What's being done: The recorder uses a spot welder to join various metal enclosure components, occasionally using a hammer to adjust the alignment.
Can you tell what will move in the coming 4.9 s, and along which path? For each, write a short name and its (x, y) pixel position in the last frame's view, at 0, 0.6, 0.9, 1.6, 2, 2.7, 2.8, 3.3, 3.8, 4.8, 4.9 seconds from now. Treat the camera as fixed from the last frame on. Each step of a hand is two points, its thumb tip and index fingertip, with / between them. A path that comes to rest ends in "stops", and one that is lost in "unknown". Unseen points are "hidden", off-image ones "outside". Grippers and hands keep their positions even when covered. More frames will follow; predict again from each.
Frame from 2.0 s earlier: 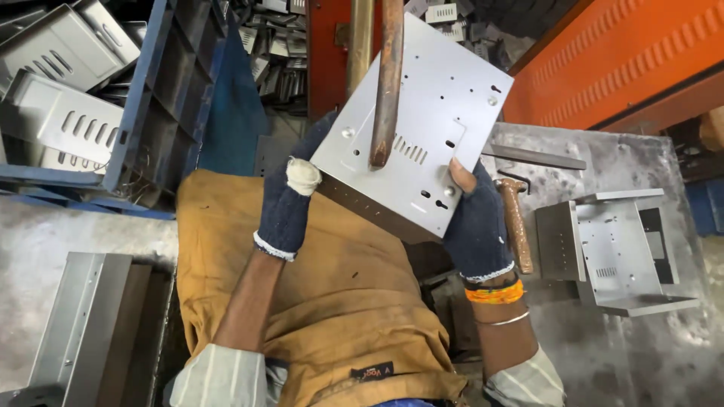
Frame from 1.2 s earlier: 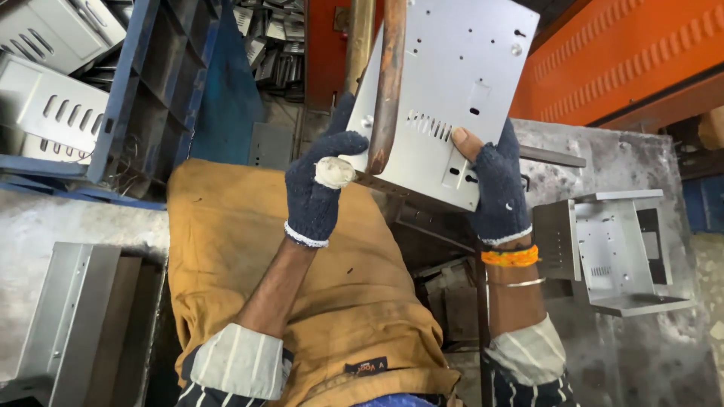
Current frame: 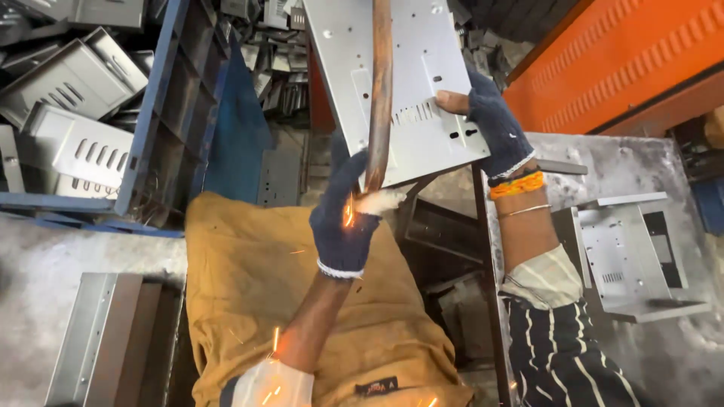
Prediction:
grey metal enclosure with louvered end: (398, 90) (355, 99) (357, 97) (391, 181) (431, 165) (439, 158) (439, 154) (431, 154) (357, 235) (306, 179) (307, 173)
left hand: (395, 195)/(360, 154) (317, 210)/(289, 156) (299, 205)/(276, 163) (314, 184)/(292, 169) (367, 198)/(338, 127) (371, 199)/(345, 124) (368, 198)/(346, 122) (359, 191)/(339, 127) (240, 230)/(284, 205) (343, 173)/(317, 173) (349, 164)/(322, 161)
right hand: (439, 95)/(429, 69) (399, 119)/(393, 89) (396, 124)/(396, 94) (432, 164)/(459, 130) (401, 137)/(421, 165) (396, 155)/(415, 166) (395, 151)/(418, 167) (394, 147)/(407, 153) (397, 211)/(413, 229) (397, 218)/(403, 166) (389, 211)/(407, 145)

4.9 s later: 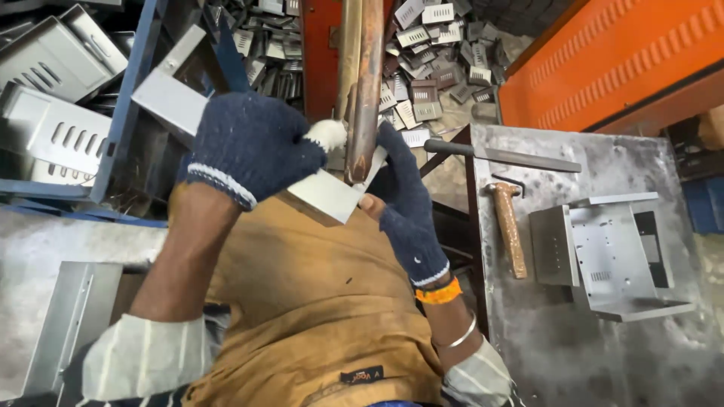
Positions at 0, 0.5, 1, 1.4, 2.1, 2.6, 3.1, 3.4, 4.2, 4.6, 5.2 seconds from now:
grey metal enclosure with louvered end: hidden (242, 94) (232, 81) (237, 111) (536, 276) (687, 245) (575, 257) stops
bent grey perforated metal chassis: (74, 322) (74, 322) (74, 322) (74, 322) (74, 322) (74, 322) (74, 322) (51, 339) (204, 202) (269, 189) (240, 197)
louvered metal end panel: (59, 129) (59, 129) (59, 129) (59, 129) (59, 129) (59, 129) (59, 129) (59, 129) (59, 129) (59, 129) (69, 151)
left hand: (322, 148)/(295, 144) (331, 131)/(309, 124) (331, 134)/(308, 124) (337, 116)/(313, 108) (565, 330)/(550, 302) (508, 271)/(516, 252) (268, 223)/(253, 209) (128, 332)/(67, 328) (81, 183)/(65, 159) (102, 131)/(108, 115) (106, 141)/(107, 118)
right hand: (362, 198)/(384, 128) (351, 191)/(380, 120) (361, 185)/(375, 124) (378, 138)/(385, 95) (637, 252)/(601, 271) (600, 223)/(625, 227) (353, 230)/(348, 218) (232, 286)/(231, 284) (286, 253)/(314, 233) (320, 245)/(349, 224) (300, 253)/(325, 232)

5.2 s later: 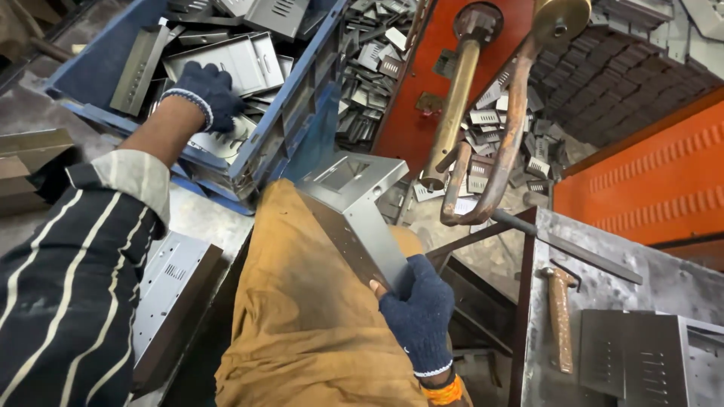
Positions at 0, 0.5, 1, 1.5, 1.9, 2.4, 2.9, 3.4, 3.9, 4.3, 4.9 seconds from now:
bent grey perforated metal chassis: (356, 217) (359, 218) (599, 215) (586, 247) (543, 259) (566, 262) (614, 252) (628, 185) (620, 178) (640, 193) (657, 247)
louvered metal end panel: (221, 133) (189, 30) (272, 184) (417, 250) (425, 259) (449, 250) (480, 243) (500, 183) (499, 172) (502, 185) (523, 276)
left hand: (227, 130)/(234, 112) (184, 32)/(164, 15) (194, 141)/(245, 113) (331, 204)/(397, 198) (378, 216)/(404, 229) (403, 193)/(425, 199) (454, 287)/(410, 197) (467, 274)/(430, 162) (470, 258)/(428, 149) (467, 266)/(432, 163) (419, 190)/(432, 163)
right hand: (372, 282)/(401, 271) (372, 285)/(403, 280) (510, 355)/(535, 312) (573, 274)/(555, 241) (478, 293)/(486, 265) (481, 284)/(491, 257) (506, 280)/(503, 251) (522, 230)/(521, 215) (506, 223)/(508, 202) (509, 244)/(513, 208) (563, 257)/(553, 219)

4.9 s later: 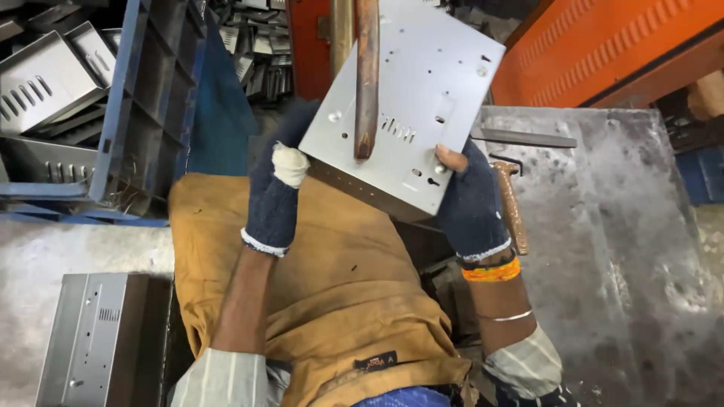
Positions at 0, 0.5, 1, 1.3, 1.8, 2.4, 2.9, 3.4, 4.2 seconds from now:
bent grey perforated metal chassis: (405, 111) (412, 96) (419, 88) (414, 88) (408, 71) (388, 72) (352, 76) (383, 72) (378, 178)
louvered metal end panel: (362, 192) (395, 185) (400, 181) (407, 183) hidden hidden hidden hidden (337, 133)
left hand: (288, 137)/(295, 102) (327, 154)/(341, 141) (338, 160)/(346, 138) (336, 171)/(347, 141) (394, 180)/(356, 121) (343, 180)/(312, 128) (307, 185)/(280, 139) (326, 177)/(304, 132) (330, 139)/(309, 106)
right hand: (443, 151)/(430, 116) (451, 122)/(439, 107) (450, 118)/(452, 83) (450, 115)/(445, 88) (457, 86)/(442, 67) (432, 100)/(419, 73) (404, 101)/(393, 68) (425, 105)/(417, 73) (395, 123)/(403, 132)

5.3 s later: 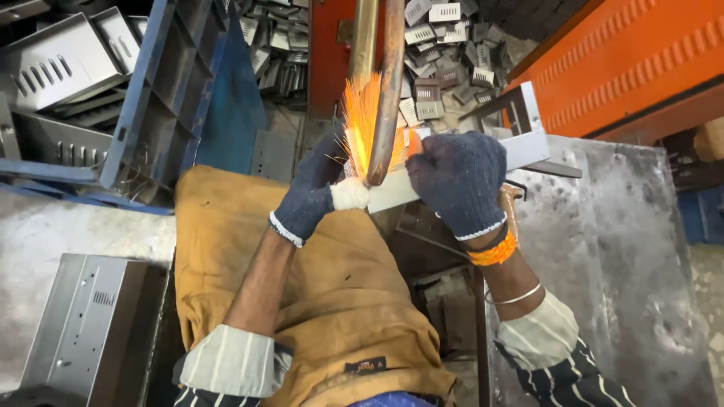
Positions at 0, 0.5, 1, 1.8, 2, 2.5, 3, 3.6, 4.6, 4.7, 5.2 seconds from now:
bent grey perforated metal chassis: (447, 158) (445, 155) (340, 243) (296, 162) (299, 147) (301, 130) (313, 129) (326, 237) (595, 256) stops
louvered metal end panel: (353, 158) (355, 159) (329, 238) (400, 187) (404, 173) (407, 158) (410, 157) (425, 236) (555, 265) stops
bent grey perforated metal chassis: (88, 326) (88, 326) (88, 326) (88, 326) (88, 326) (88, 326) (88, 326) (88, 326) (88, 326) (88, 326) (77, 357)
left hand: (363, 194)/(358, 117) (349, 140)/(347, 102) (259, 249)/(273, 229) (356, 158)/(323, 156) (356, 153)/(328, 149) (361, 148)/(343, 133) (381, 130)/(341, 134) (385, 238)/(361, 237) (369, 265)/(372, 231) (323, 255)/(311, 225) (146, 347)/(120, 356)
right hand: (410, 147)/(428, 169) (408, 144)/(425, 161) (419, 223)/(411, 237) (395, 219)/(412, 154) (384, 201)/(410, 131) (385, 192)/(404, 132) (402, 167)/(410, 123) (433, 249)/(437, 174) (511, 240)/(540, 230) (473, 231)/(496, 219) (289, 272)/(279, 243)

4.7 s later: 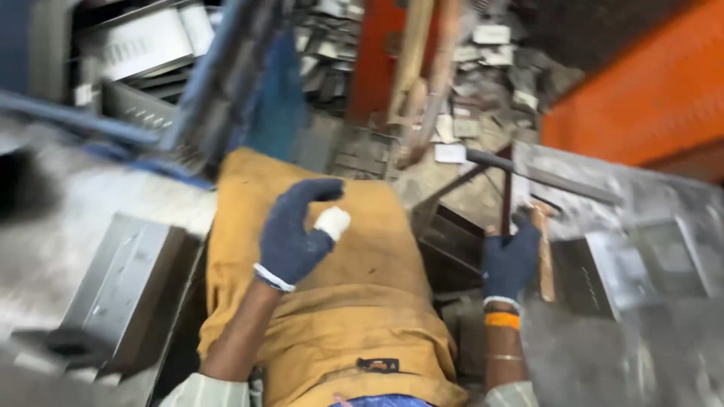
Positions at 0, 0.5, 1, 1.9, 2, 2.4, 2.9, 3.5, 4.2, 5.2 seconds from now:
bent grey perforated metal chassis: (119, 294) (111, 283) (116, 250) (308, 155) (305, 144) (510, 101) (486, 160) (455, 159) (461, 149) (478, 58)
louvered metal end panel: (141, 43) (141, 43) (141, 43) outside outside (226, 98) (310, 148) (364, 185) (366, 177) (380, 90)
left hand: (342, 218)/(334, 188) (166, 289)/(142, 295) (118, 266)/(124, 237) (150, 31)/(118, 11) (110, 15)/(78, 2) (207, 124)/(235, 124) (296, 165)/(320, 155) (337, 183)/(365, 210) (377, 184)/(358, 150) (401, 134)/(367, 83)
right hand: (494, 227)/(519, 218) (307, 235)/(301, 205) (215, 275)/(192, 250) (346, 224)/(372, 216) (343, 218)/(373, 214) (412, 240)/(429, 220) (510, 193)/(491, 166) (440, 212)/(448, 187) (439, 203)/(456, 176) (458, 118)/(459, 119)

